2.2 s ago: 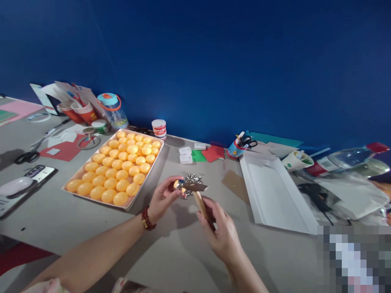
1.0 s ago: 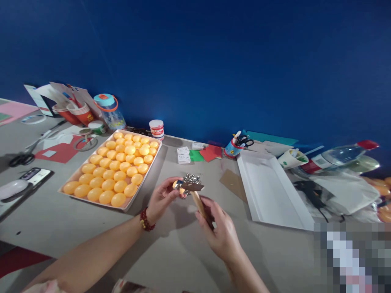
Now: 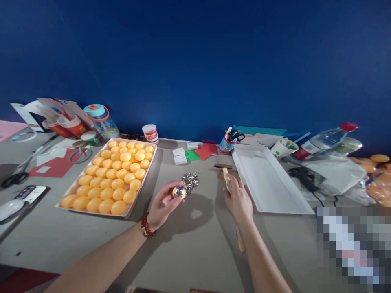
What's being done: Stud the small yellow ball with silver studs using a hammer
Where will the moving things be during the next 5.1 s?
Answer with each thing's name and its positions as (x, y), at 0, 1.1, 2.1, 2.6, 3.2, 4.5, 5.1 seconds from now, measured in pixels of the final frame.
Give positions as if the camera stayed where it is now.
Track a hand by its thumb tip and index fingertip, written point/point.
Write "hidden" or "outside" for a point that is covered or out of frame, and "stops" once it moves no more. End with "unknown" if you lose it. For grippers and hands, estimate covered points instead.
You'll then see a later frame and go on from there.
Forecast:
small yellow ball with silver studs: (179, 193) (186, 202) (189, 207) (189, 210) (172, 203) (190, 204) (178, 215)
left hand: (180, 197)/(182, 185) (187, 211)/(189, 194) (194, 223)/(197, 198) (194, 222)/(197, 201) (183, 202)/(181, 204) (185, 196)/(197, 201) (179, 191)/(182, 214)
right hand: (228, 188)/(227, 176) (194, 208)/(195, 194) (195, 204)/(188, 200) (193, 211)/(187, 199) (194, 201)/(186, 207) (188, 212)/(186, 195) (173, 235)/(176, 205)

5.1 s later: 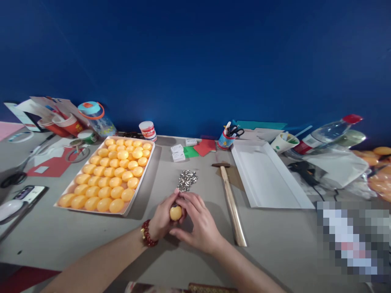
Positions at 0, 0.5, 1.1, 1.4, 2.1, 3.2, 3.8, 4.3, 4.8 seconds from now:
small yellow ball with silver studs: (176, 212) (176, 213) (191, 203) (188, 201) (179, 192) (185, 199) stops
left hand: (177, 188)/(181, 211) (175, 187)/(181, 211) (187, 211)/(193, 198) (184, 208)/(188, 190) (182, 196)/(182, 184) (188, 206)/(186, 191) stops
right hand: (171, 232)/(174, 202) (176, 224)/(174, 202) (191, 203)/(192, 206) (192, 202)/(189, 207) (202, 194)/(194, 184) (198, 193)/(194, 195) (196, 194)/(197, 196) (197, 200)/(197, 201) (195, 202)/(197, 203)

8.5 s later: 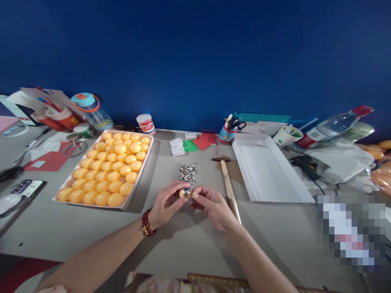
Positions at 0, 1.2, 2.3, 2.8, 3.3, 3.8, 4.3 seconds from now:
small yellow ball with silver studs: (185, 194) (186, 194) (185, 194) (185, 195) (183, 191) (179, 187) (172, 178)
wooden-handled hammer: (229, 187) (229, 187) (229, 187) (229, 187) (229, 187) (232, 189) (199, 196)
left hand: (186, 198)/(189, 187) (187, 198)/(190, 187) (187, 198)/(190, 189) (186, 199)/(190, 189) (182, 195)/(186, 184) (181, 192)/(183, 179) (173, 182)/(174, 172)
right hand: (195, 193)/(195, 197) (195, 194)/(195, 197) (192, 195)/(194, 199) (192, 195)/(193, 199) (218, 180)/(220, 175) (226, 179)/(226, 164) (199, 201)/(194, 185)

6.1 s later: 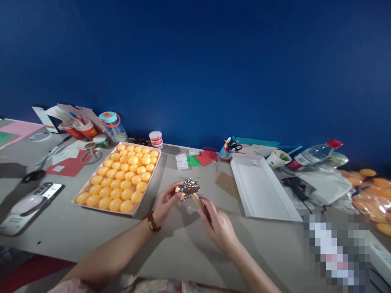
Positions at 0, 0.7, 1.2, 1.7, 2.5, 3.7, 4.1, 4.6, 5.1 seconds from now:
small yellow ball with silver studs: (180, 191) (181, 190) (181, 191) (190, 200) (190, 204) stops
left hand: (182, 194)/(183, 184) (180, 192)/(182, 183) (182, 193)/(183, 183) (187, 208)/(191, 194) (191, 212)/(193, 196) (184, 211)/(190, 195) (189, 214)/(192, 198) (191, 215)/(193, 199) (193, 215)/(194, 196)
right hand: (204, 212)/(200, 203) (203, 211)/(199, 201) (203, 211)/(199, 201) (198, 203)/(201, 196) (191, 206)/(196, 194) (195, 205)/(195, 194) (197, 202)/(195, 194) (193, 206)/(192, 196) (193, 203)/(195, 197)

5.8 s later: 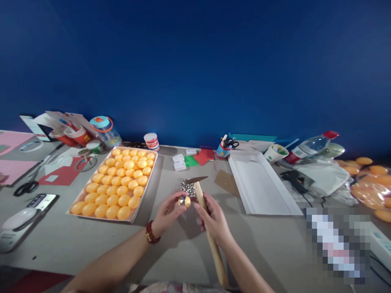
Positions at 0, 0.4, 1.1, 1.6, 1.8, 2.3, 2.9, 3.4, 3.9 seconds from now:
small yellow ball with silver studs: (185, 202) (180, 195) (180, 197) (180, 197) (181, 197) (183, 201) stops
wooden-handled hammer: (206, 215) (223, 203) (225, 204) (226, 207) stops
left hand: (184, 206)/(186, 194) (180, 198)/(180, 188) (180, 201)/(182, 191) (180, 202)/(182, 191) (181, 203)/(182, 192) (183, 207)/(186, 196) (185, 210)/(189, 198) stops
right hand: (196, 204)/(196, 198) (217, 198)/(217, 195) (222, 200)/(221, 197) (204, 198)/(200, 197) (200, 196)/(195, 196) (199, 199)/(199, 200) (195, 205)/(195, 206) stops

